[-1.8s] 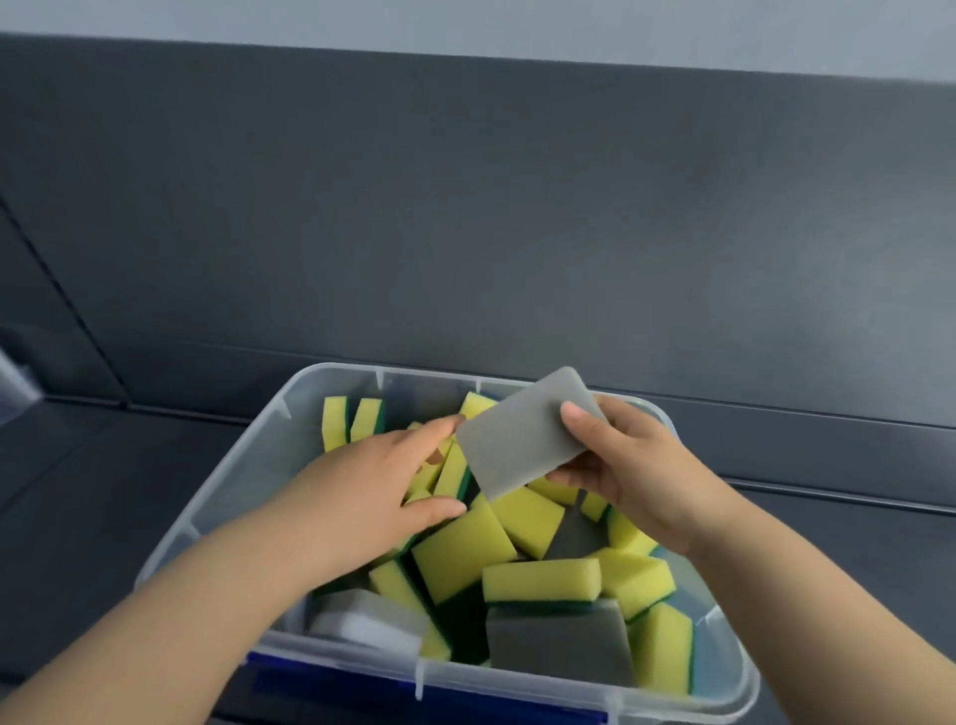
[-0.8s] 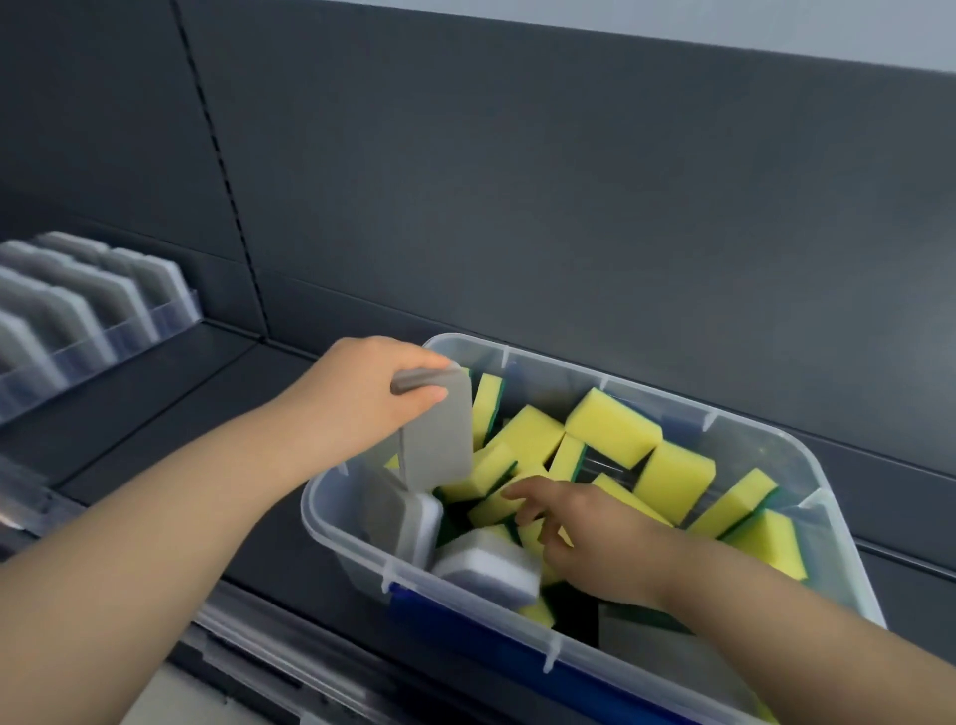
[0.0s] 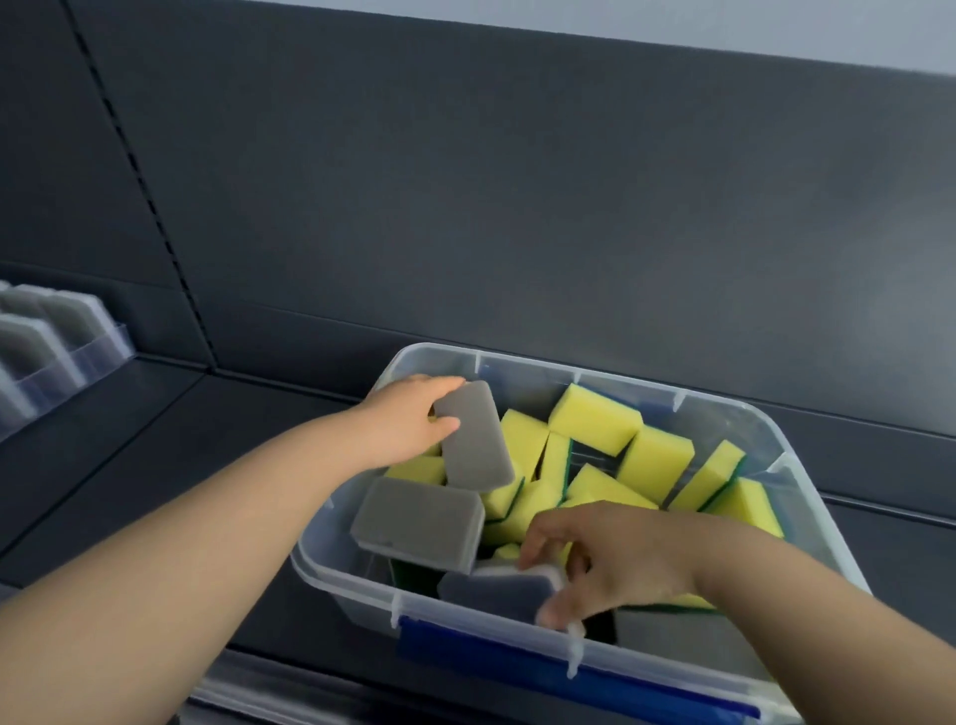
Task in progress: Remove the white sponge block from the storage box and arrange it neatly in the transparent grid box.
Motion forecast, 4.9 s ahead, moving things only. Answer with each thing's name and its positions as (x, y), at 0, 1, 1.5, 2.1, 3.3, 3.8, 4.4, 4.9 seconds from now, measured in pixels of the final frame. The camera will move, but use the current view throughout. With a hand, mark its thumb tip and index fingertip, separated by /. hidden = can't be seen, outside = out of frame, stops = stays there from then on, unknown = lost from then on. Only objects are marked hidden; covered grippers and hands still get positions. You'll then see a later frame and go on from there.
white-grey sponge block: (475, 435) (508, 429) (588, 430) (648, 455) outside outside outside outside
white-grey sponge block: (502, 590) (621, 511) (677, 431) (752, 426) outside outside outside outside
left hand: (457, 415)/(461, 370) (507, 414)/(517, 374) (572, 399)/(599, 358) (624, 413)/(625, 388) outside outside outside outside
right hand: (533, 615)/(510, 568) (628, 523)/(639, 488) (685, 471)/(701, 426) (762, 451)/(808, 398) outside outside outside outside

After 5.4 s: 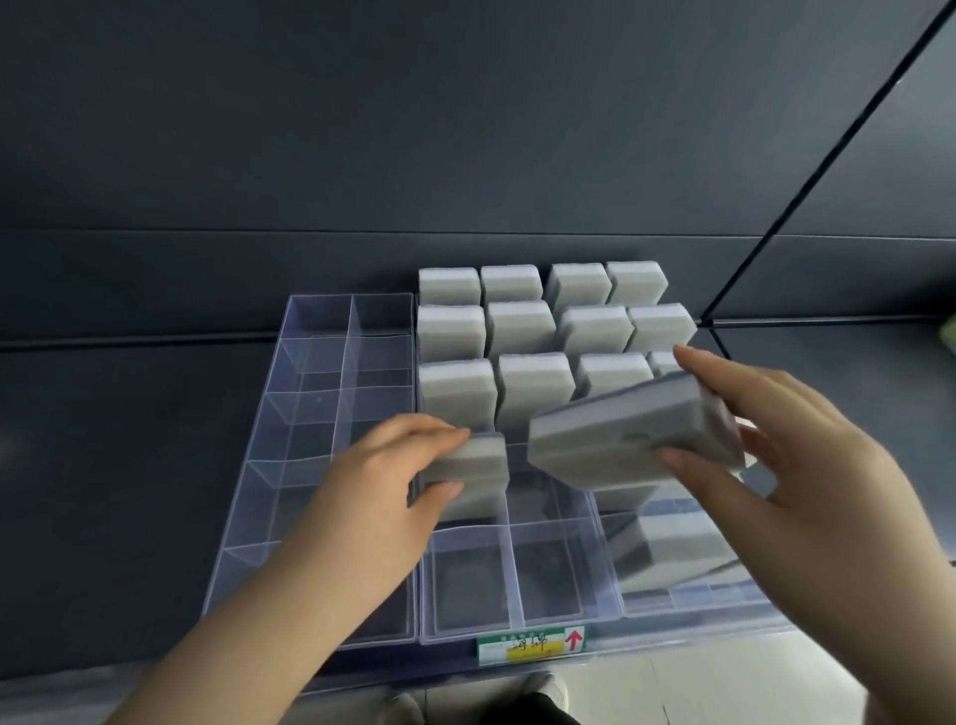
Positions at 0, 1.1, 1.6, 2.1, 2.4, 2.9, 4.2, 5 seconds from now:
white-grey sponge block: (633, 433) (543, 469) (538, 470) (537, 471) (537, 469) (540, 468) hidden hidden
left hand: (454, 487)/(474, 428) (448, 485)/(470, 429) (446, 494)/(467, 438) (450, 493)/(470, 435) (465, 498)/(477, 431) (472, 474)/(472, 414) outside outside
right hand: (652, 458)/(661, 349) (566, 503)/(538, 422) (573, 491)/(543, 433) (579, 496)/(555, 446) (572, 498)/(548, 444) (555, 501)/(546, 435) outside outside

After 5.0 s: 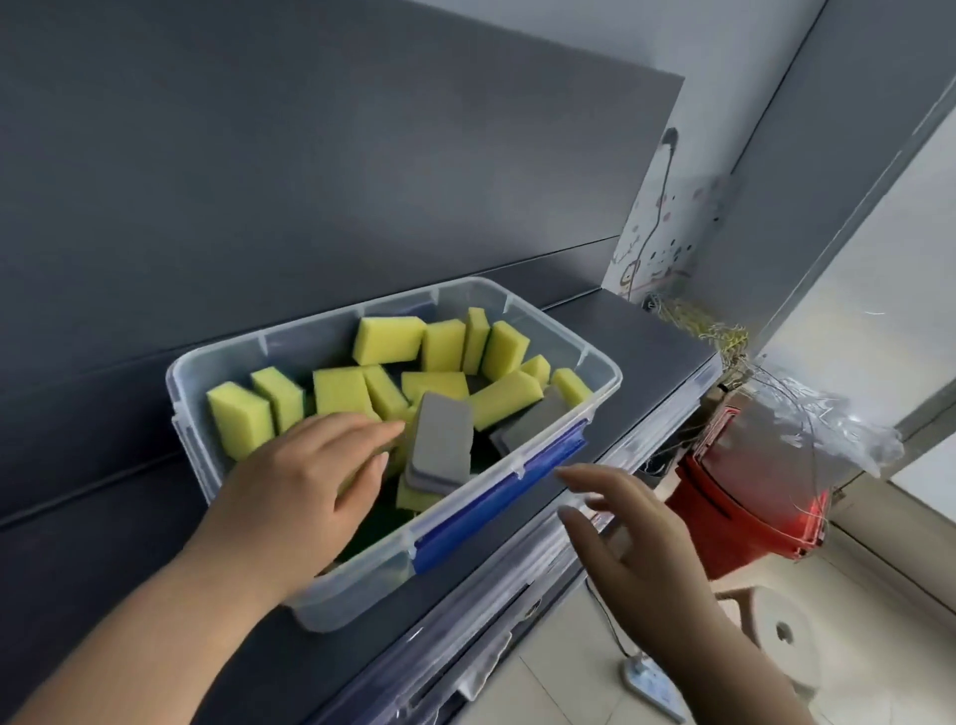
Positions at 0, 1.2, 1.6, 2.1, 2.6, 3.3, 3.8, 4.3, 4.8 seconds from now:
white-grey sponge block: (441, 442) (494, 303) (559, 267) (562, 265) (524, 317) (523, 309) (337, 496) hidden hidden
white-grey sponge block: (530, 423) (530, 423) (530, 423) (525, 404) (466, 352) (457, 369) outside hidden hidden
left hand: (379, 458)/(398, 430) (461, 385)/(444, 382) (560, 389)/(561, 360) (534, 393)/(525, 361) (448, 332)/(434, 307) (443, 352)/(426, 313) outside unknown
right hand: (556, 513)/(544, 470) (491, 303)/(495, 268) (563, 276)/(572, 238) (565, 272)/(576, 236) (525, 315)/(511, 277) (521, 305)/(523, 274) (344, 486)/(348, 430) unknown

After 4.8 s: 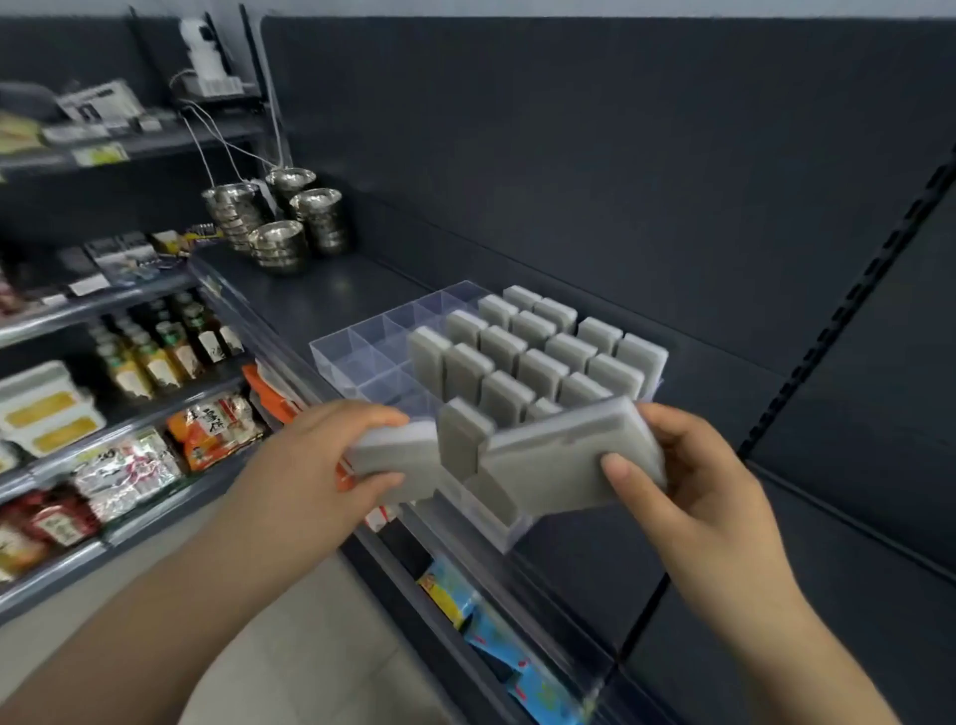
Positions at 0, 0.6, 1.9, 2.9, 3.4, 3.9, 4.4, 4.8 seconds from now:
white-grey sponge block: (571, 457) (508, 315) (438, 339) (414, 372) (427, 408) stops
white-grey sponge block: (396, 459) (370, 335) (387, 351) (389, 378) stops
left hand: (396, 483)/(412, 425) (367, 345)/(377, 301) (378, 352)/(402, 329) (377, 374)/(399, 358) (379, 373)/(404, 357) (410, 316)/(437, 303) (433, 347)/(465, 331) (432, 347)/(463, 333)
right hand: (616, 469)/(617, 414) (522, 312)/(534, 282) (423, 339)/(459, 307) (403, 366)/(425, 337) (408, 442)/(420, 396) (462, 333)/(485, 312) (459, 354)/(480, 333) (455, 363)/(475, 339)

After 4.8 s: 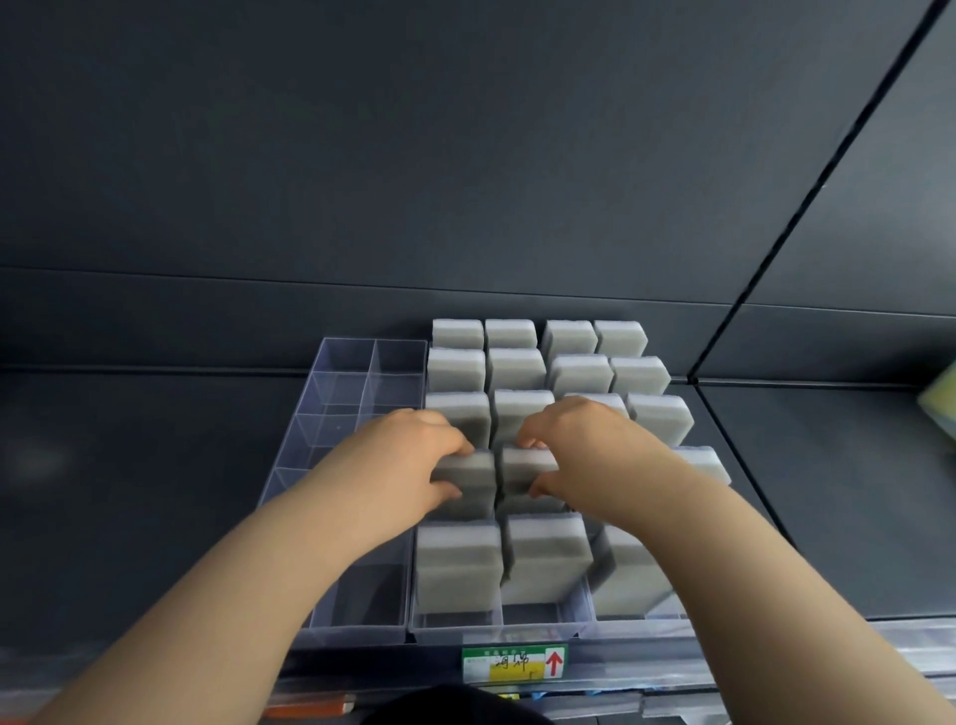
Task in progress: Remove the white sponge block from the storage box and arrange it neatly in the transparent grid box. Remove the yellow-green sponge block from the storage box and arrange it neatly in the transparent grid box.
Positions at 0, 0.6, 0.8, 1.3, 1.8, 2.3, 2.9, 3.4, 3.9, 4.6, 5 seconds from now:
left hand: (467, 476)/(485, 428) (468, 479)/(489, 416) (467, 464)/(490, 407) (453, 396)/(473, 358) outside/(926, 658) outside outside outside outside outside outside
right hand: (523, 475)/(506, 425) (518, 468)/(500, 409) (520, 462)/(508, 407) (602, 407)/(602, 350) outside outside outside outside outside outside outside

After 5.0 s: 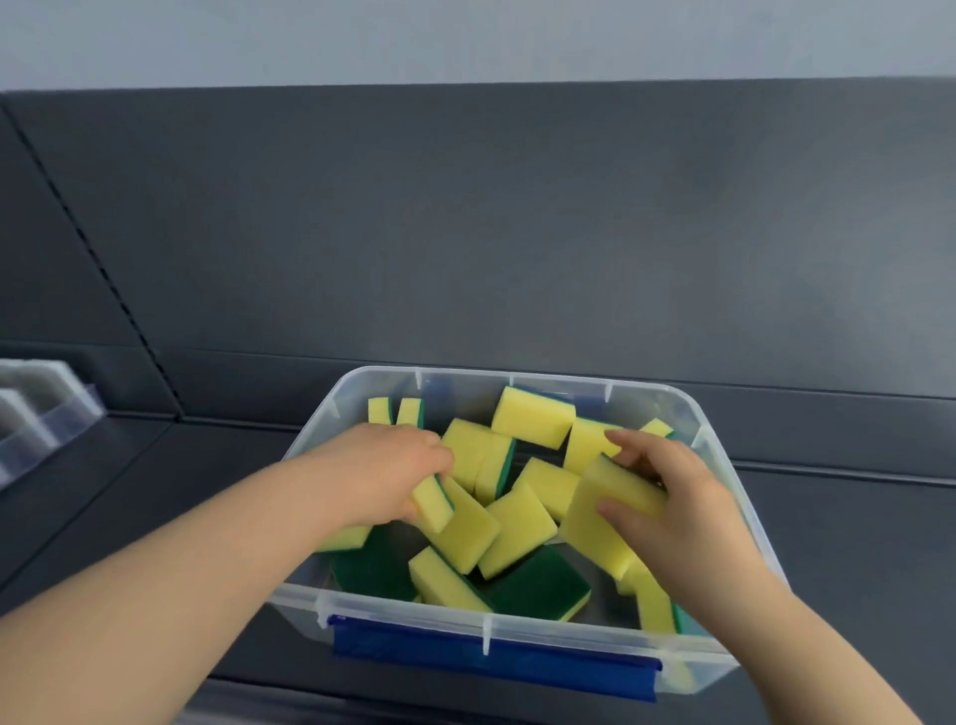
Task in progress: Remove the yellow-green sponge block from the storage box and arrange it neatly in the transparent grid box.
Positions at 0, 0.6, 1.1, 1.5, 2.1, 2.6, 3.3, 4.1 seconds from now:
yellow-green sponge block: (612, 516) (498, 448) outside outside outside outside outside outside
yellow-green sponge block: (430, 502) (370, 452) outside outside outside outside outside outside
left hand: (432, 507)/(450, 471) (372, 477)/(379, 415) outside outside outside outside outside outside
right hand: (595, 499)/(597, 432) (497, 468)/(534, 430) outside outside outside outside outside outside

